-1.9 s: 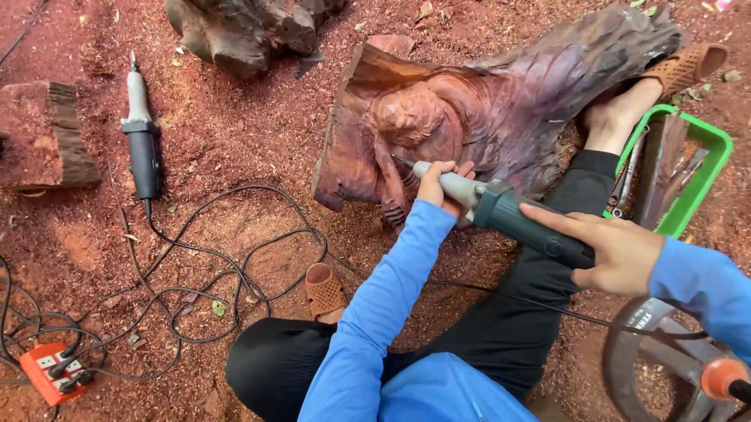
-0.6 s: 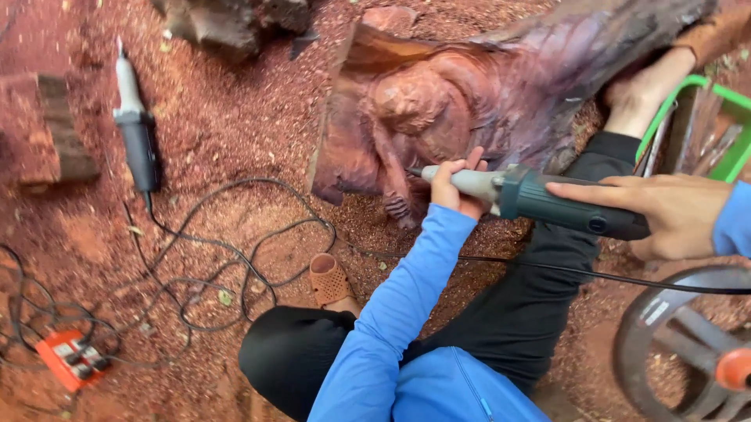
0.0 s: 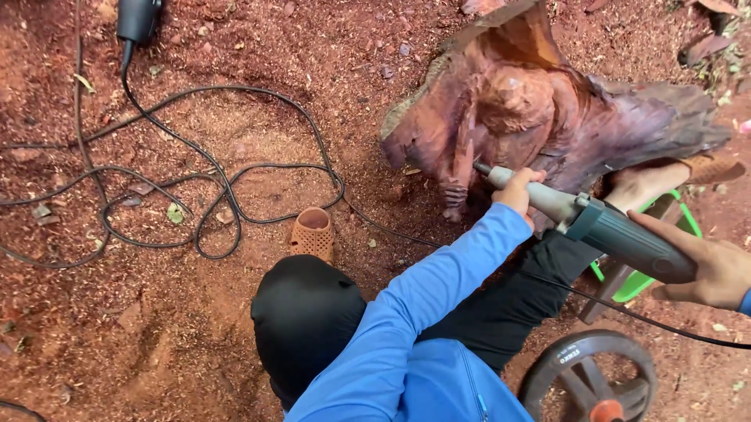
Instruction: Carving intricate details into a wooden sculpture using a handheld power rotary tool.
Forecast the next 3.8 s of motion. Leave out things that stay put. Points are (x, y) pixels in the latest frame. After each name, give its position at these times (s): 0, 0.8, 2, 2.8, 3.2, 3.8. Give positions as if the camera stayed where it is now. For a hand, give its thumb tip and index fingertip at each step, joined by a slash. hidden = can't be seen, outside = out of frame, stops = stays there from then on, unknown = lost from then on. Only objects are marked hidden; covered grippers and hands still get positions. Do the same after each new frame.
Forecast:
green and gray rotary carving tool: (594, 224) (586, 233) (597, 229) (583, 234) (549, 237) (549, 244)
left hand: (531, 173)/(531, 181) (527, 183)/(525, 187) (535, 182)/(525, 199) (539, 185)/(539, 183) (509, 187)/(515, 182) (509, 193)/(508, 187)
right hand: (674, 297)/(639, 215) (663, 305)/(632, 228) (662, 294)/(650, 227) (653, 303)/(633, 245) (609, 296)/(601, 239) (613, 316)/(605, 252)

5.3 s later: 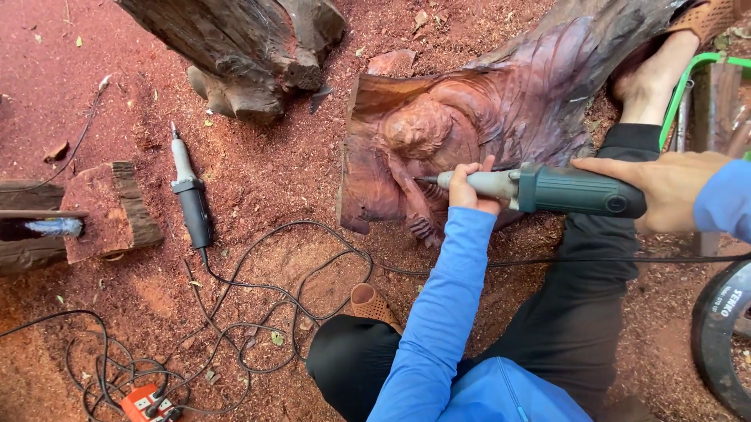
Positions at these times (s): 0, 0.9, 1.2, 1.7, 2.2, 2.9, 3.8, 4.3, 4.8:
green and gray rotary carving tool: (535, 189) (545, 190) (580, 269) (562, 314) (526, 286) (548, 252) (551, 253) (521, 265) (505, 273)
left hand: (471, 166)/(474, 159) (477, 162)/(489, 155) (524, 200)/(525, 189) (521, 244)/(528, 226) (477, 232)/(481, 223) (478, 211)/(488, 212) (478, 215)/(481, 214) (468, 222)/(462, 222) (462, 228)/(462, 221)
right hand: (644, 223)/(583, 161) (655, 234)/(603, 165) (638, 367)/(616, 267) (619, 417)/(612, 331) (600, 370)/(569, 297) (604, 309)/(596, 253) (613, 303)/(602, 251) (574, 325)/(560, 263) (561, 343)/(542, 277)

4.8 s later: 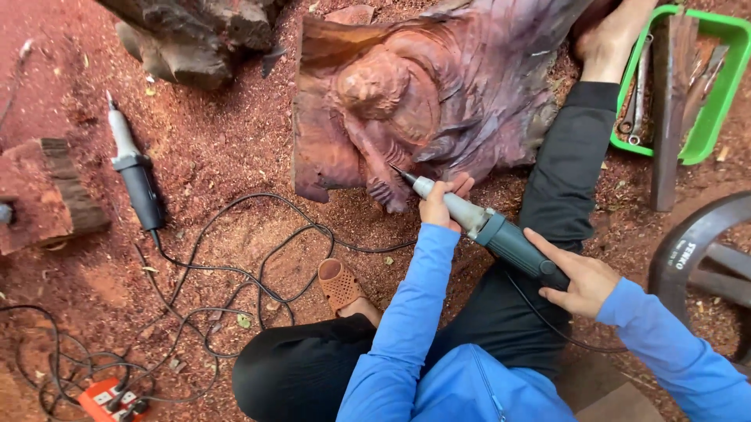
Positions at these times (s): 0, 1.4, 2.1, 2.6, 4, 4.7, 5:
green and gray rotary carving tool: (494, 232) (484, 240) (492, 236) (491, 237) (496, 260) (321, 296) (351, 291)
left hand: (448, 189)/(448, 183) (448, 192)/(452, 184) (451, 184)/(445, 184) (453, 184)/(455, 179) (464, 215)/(463, 202) (311, 223)/(325, 207) (365, 221)/(374, 205)
right hand: (553, 297)/(532, 232) (527, 317)/(524, 247) (531, 297)/(526, 237) (530, 306)/(523, 240) (543, 330)/(540, 260) (338, 352)/(327, 332) (351, 339)/(336, 340)

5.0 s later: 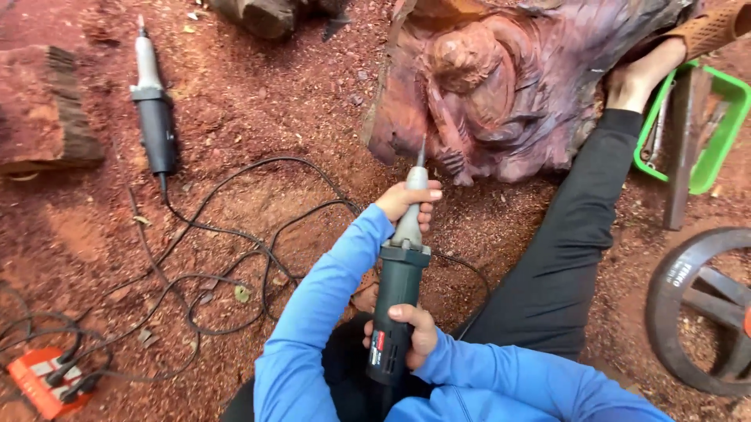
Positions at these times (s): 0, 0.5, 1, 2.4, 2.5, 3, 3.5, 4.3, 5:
green and gray rotary carving tool: (404, 264) (409, 254) (410, 253) (413, 251) (413, 251) (412, 249) (410, 248) (410, 249) (410, 260)
right hand: (396, 311)/(376, 311) (401, 295)/(378, 293) (402, 293)/(383, 291) (407, 291)/(386, 286) (407, 292)/(388, 286) (405, 290)/(388, 290) (397, 288)/(385, 283) (399, 289)/(388, 289) (401, 298)/(393, 298)

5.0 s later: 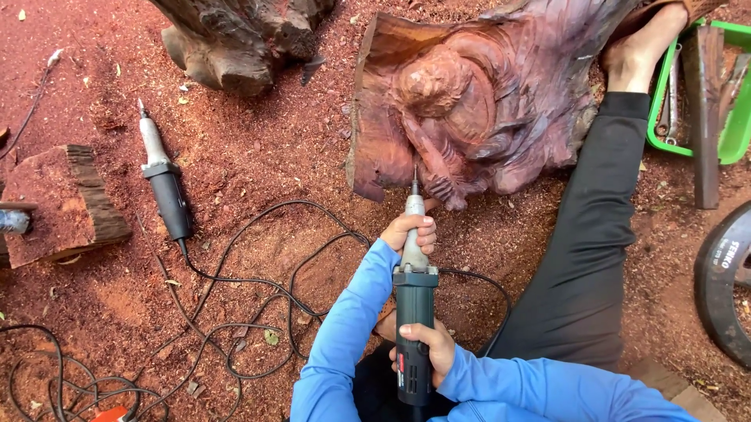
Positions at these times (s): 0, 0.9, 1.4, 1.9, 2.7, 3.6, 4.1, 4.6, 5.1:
green and gray rotary carving tool: (414, 286) (418, 285) (427, 284) (428, 286) (399, 310) (543, 214) (517, 183) stops
left hand: (426, 223)/(439, 200) (427, 222)/(439, 200) (432, 222)/(444, 198) (426, 217)/(430, 203) (391, 234)/(406, 223) (500, 158)/(511, 149) (471, 143)/(480, 139) stops
right hand: (408, 329)/(403, 326) (413, 329)/(409, 324) (423, 327)/(419, 323) (427, 329)/(420, 331) (413, 371)/(402, 345) (610, 307)/(593, 250) (613, 261)/(565, 212) stops

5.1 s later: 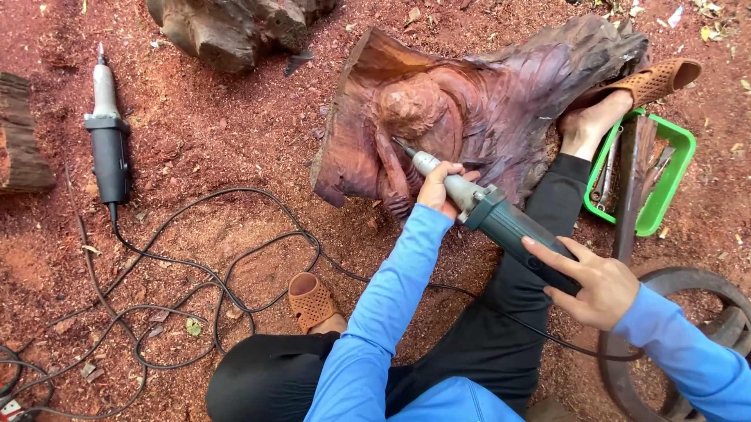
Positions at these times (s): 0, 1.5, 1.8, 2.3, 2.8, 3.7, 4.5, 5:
green and gray rotary carving tool: (490, 211) (499, 203) (505, 203) (507, 199) (513, 198) stops
left hand: (453, 169)/(460, 167) (458, 167)/(464, 169) (460, 173)/(465, 172) (461, 168)/(467, 169) (465, 171)/(472, 172) (467, 167)/(474, 169) (466, 159)/(473, 165) (466, 166)/(473, 170)
right hand: (557, 293)/(529, 244) (586, 269)/(547, 221) (609, 263)/(557, 222) (611, 256)/(557, 216) (617, 248)/(564, 211) stops

